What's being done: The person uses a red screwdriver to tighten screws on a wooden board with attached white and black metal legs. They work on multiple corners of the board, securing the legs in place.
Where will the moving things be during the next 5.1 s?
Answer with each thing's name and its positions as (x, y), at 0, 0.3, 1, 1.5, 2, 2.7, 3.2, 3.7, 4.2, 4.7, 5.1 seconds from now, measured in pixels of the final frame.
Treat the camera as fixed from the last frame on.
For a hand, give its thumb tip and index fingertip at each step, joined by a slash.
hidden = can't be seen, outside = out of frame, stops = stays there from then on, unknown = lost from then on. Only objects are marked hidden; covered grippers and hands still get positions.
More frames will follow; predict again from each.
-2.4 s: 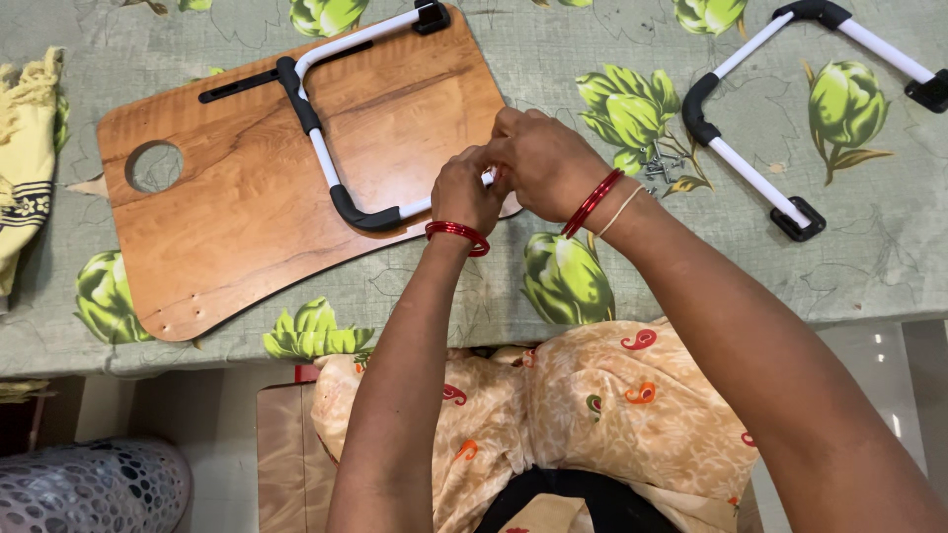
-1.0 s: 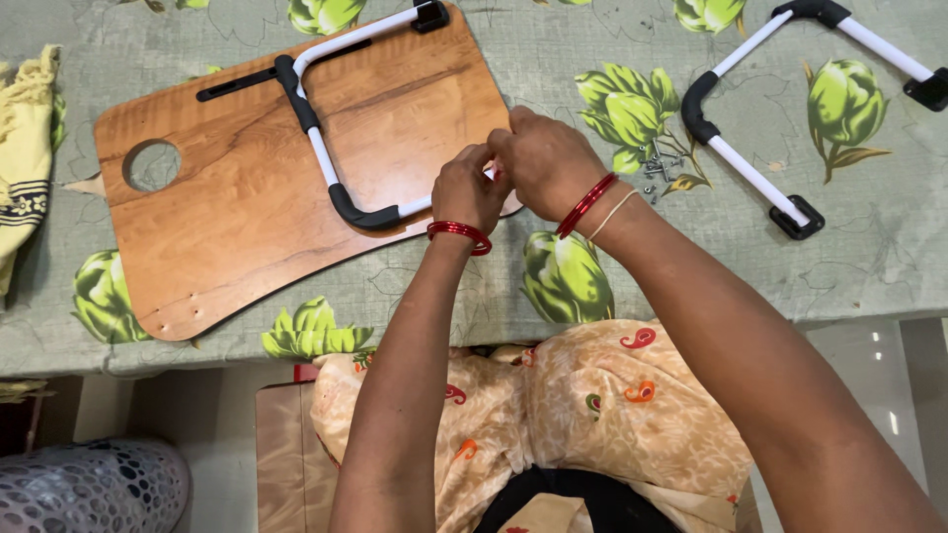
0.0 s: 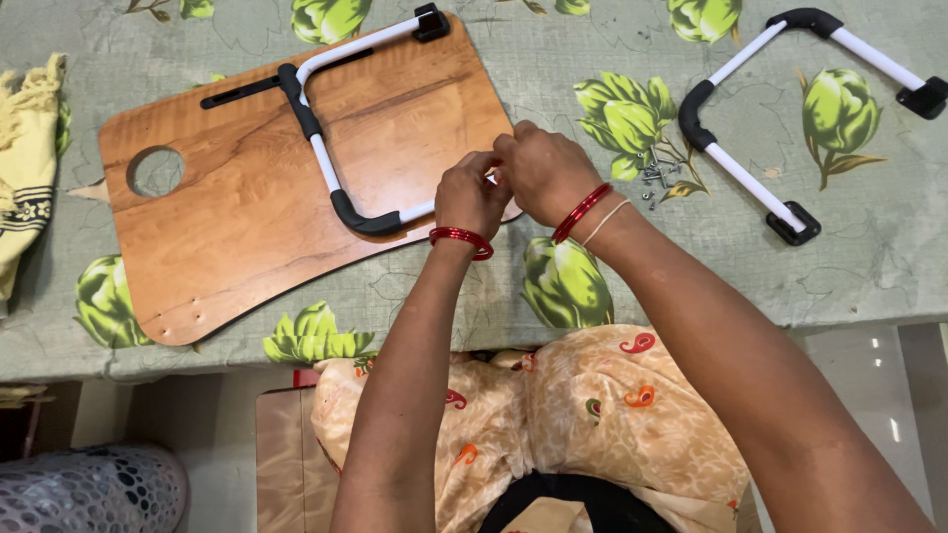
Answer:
red screwdriver: (498, 175) (515, 169) (595, 219) (598, 234) (602, 231) (708, 199) (706, 198) (623, 208) (574, 204) (556, 206) (556, 205)
wooden board with attached leg: (305, 170) (305, 170) (305, 170) (305, 170) (305, 170) (305, 170) (326, 168) (326, 175) (321, 177) (308, 171) (308, 171)
left hand: (506, 178)/(503, 162) (484, 192)/(473, 170) (492, 215)/(483, 205) (486, 212)/(482, 211) (489, 212)/(486, 221) (607, 210)/(601, 212) (557, 202)/(547, 168) (522, 244)/(502, 181) (519, 269)/(484, 204) (518, 261)/(481, 203) (519, 260)/(482, 204)
right hand: (501, 173)/(509, 161) (518, 161)/(529, 161) (628, 212)/(625, 206) (636, 228)/(633, 222) (643, 229)/(640, 222) (756, 210)/(758, 208) (754, 213)/(754, 211) (665, 216)/(664, 209) (603, 193)/(606, 181) (577, 191)/(579, 179) (577, 188)/(580, 178)

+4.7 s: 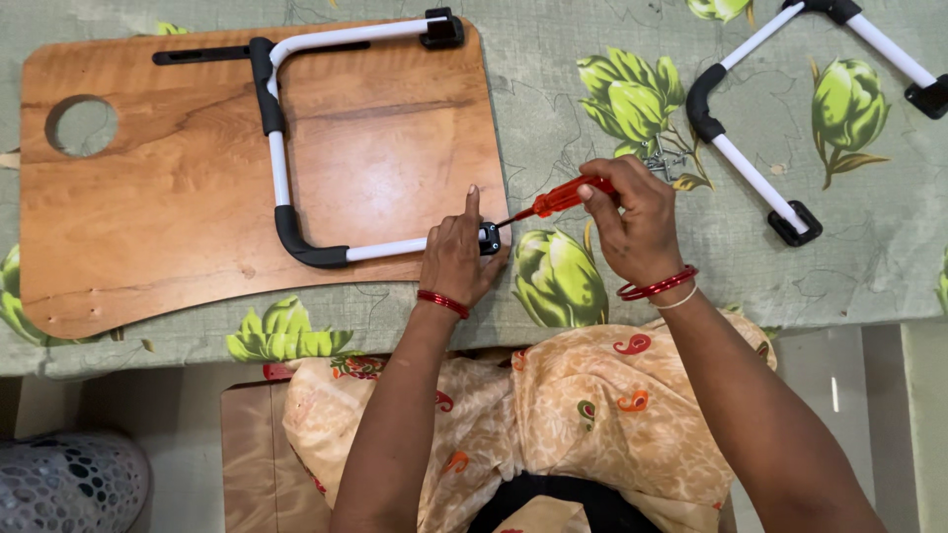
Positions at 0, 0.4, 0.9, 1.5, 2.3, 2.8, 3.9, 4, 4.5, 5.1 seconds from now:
red screwdriver: (557, 200) (556, 199) (557, 197) (504, 200) (494, 183) (523, 168) hidden hidden (502, 155) (508, 156)
left hand: (505, 248)/(468, 185) (507, 248)/(469, 186) (506, 251)/(468, 186) (506, 236)/(477, 178) (508, 202)/(493, 183) (525, 179)/(520, 165) (514, 185)/(507, 173) (514, 181)/(506, 164) (517, 178)/(510, 164) (516, 178)/(502, 164)
right hand: (581, 185)/(584, 171) (582, 182)/(585, 170) (587, 175)/(591, 163) (513, 188)/(498, 169) (469, 77)/(457, 98) (509, 70)/(485, 104) (472, 102)/(466, 115) (477, 108)/(482, 114) (486, 150)/(523, 146) (502, 171)/(515, 146)

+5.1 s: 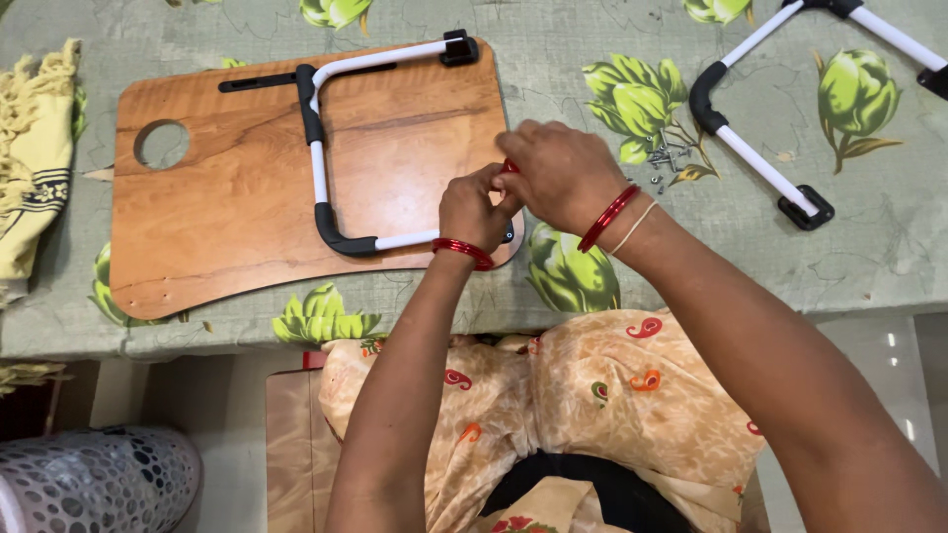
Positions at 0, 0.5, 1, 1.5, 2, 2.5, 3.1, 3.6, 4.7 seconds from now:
red screwdriver: (508, 169) (516, 176) (508, 193) (505, 171) (506, 181) (507, 192) (507, 173) (500, 189) (505, 171)
right hand: (503, 181)/(514, 160) (511, 188)/(518, 172) (507, 194)/(506, 185) (487, 188)/(524, 173) (501, 192)/(494, 190) (512, 196)/(499, 190) (492, 186)/(500, 159) (501, 192)/(496, 192) (491, 185)/(512, 160)

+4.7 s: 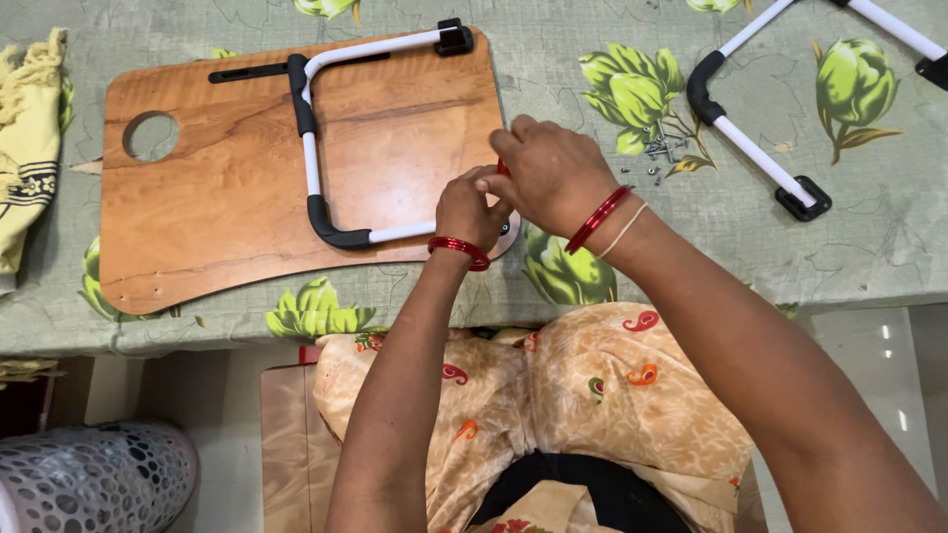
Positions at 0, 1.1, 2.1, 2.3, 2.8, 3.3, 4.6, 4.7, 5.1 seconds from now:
red screwdriver: (502, 169) hidden (508, 190) (513, 165) (515, 161) hidden (434, 193) (434, 203) (442, 224)
left hand: (511, 198)/(504, 180) (512, 200)/(507, 189) (521, 191)/(512, 171) (524, 187)/(515, 167) (514, 182)/(512, 159) (519, 186)/(514, 164) (426, 168)/(432, 178) (425, 178)/(433, 189) (436, 198)/(441, 211)
right hand: (489, 183)/(510, 157) (495, 176)/(522, 167) (511, 175)/(519, 172) (504, 176)/(522, 160) (507, 175)/(529, 156) (504, 176)/(524, 160) (523, 212)/(519, 209) (525, 217)/(519, 215) (514, 221)/(508, 225)

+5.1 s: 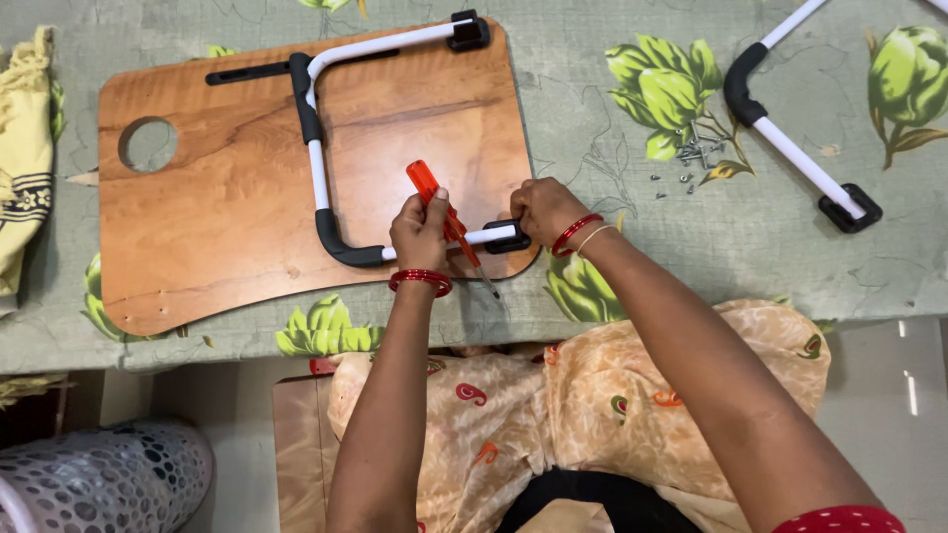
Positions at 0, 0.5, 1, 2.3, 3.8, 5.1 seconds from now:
red screwdriver: (447, 219) (453, 218) (454, 220) (561, 162) (546, 182) (536, 178)
left hand: (441, 191)/(446, 204) (449, 190)/(453, 205) (454, 199)/(456, 212) (525, 195)/(510, 164) (552, 201)/(539, 159) (545, 187)/(536, 168)
right hand: (526, 213)/(519, 217) (524, 226)/(506, 210) (519, 236)/(503, 227) (565, 154)/(567, 108) (567, 182)/(537, 157) (546, 175)/(537, 166)

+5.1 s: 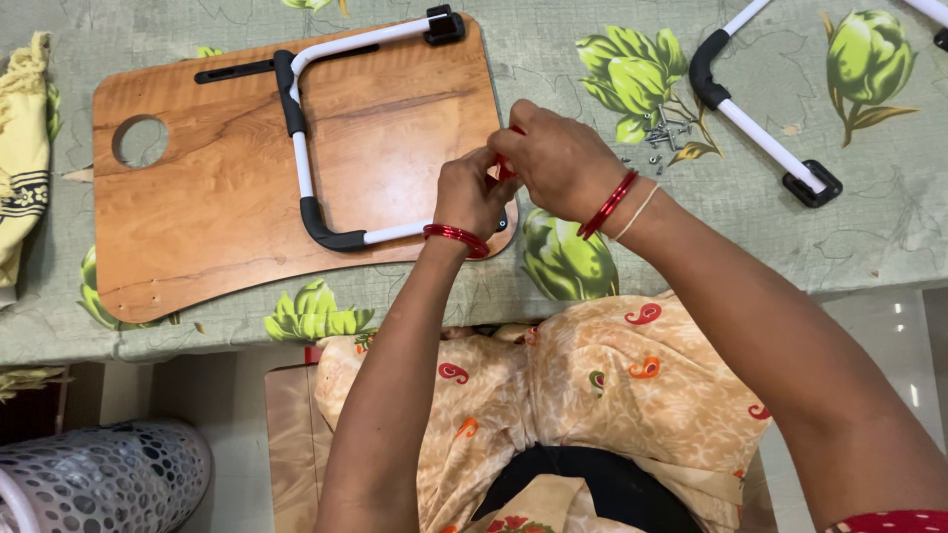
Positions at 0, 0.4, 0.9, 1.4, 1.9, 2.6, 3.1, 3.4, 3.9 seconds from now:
red screwdriver: (505, 169) (505, 154) (531, 155) (524, 161) (522, 163) (513, 173) (526, 174) (523, 170) (532, 184)
left hand: (519, 179)/(509, 161) (520, 168)/(509, 137) (484, 222)/(465, 193) (477, 226)/(467, 209) stops
right hand: (515, 166)/(506, 157) (511, 145)/(500, 130) (531, 143)/(535, 118) (524, 147)/(531, 126) (523, 152)/(528, 130) (503, 164)/(529, 145) (519, 158)/(542, 143) (513, 167)/(533, 147) (517, 160)/(544, 140)

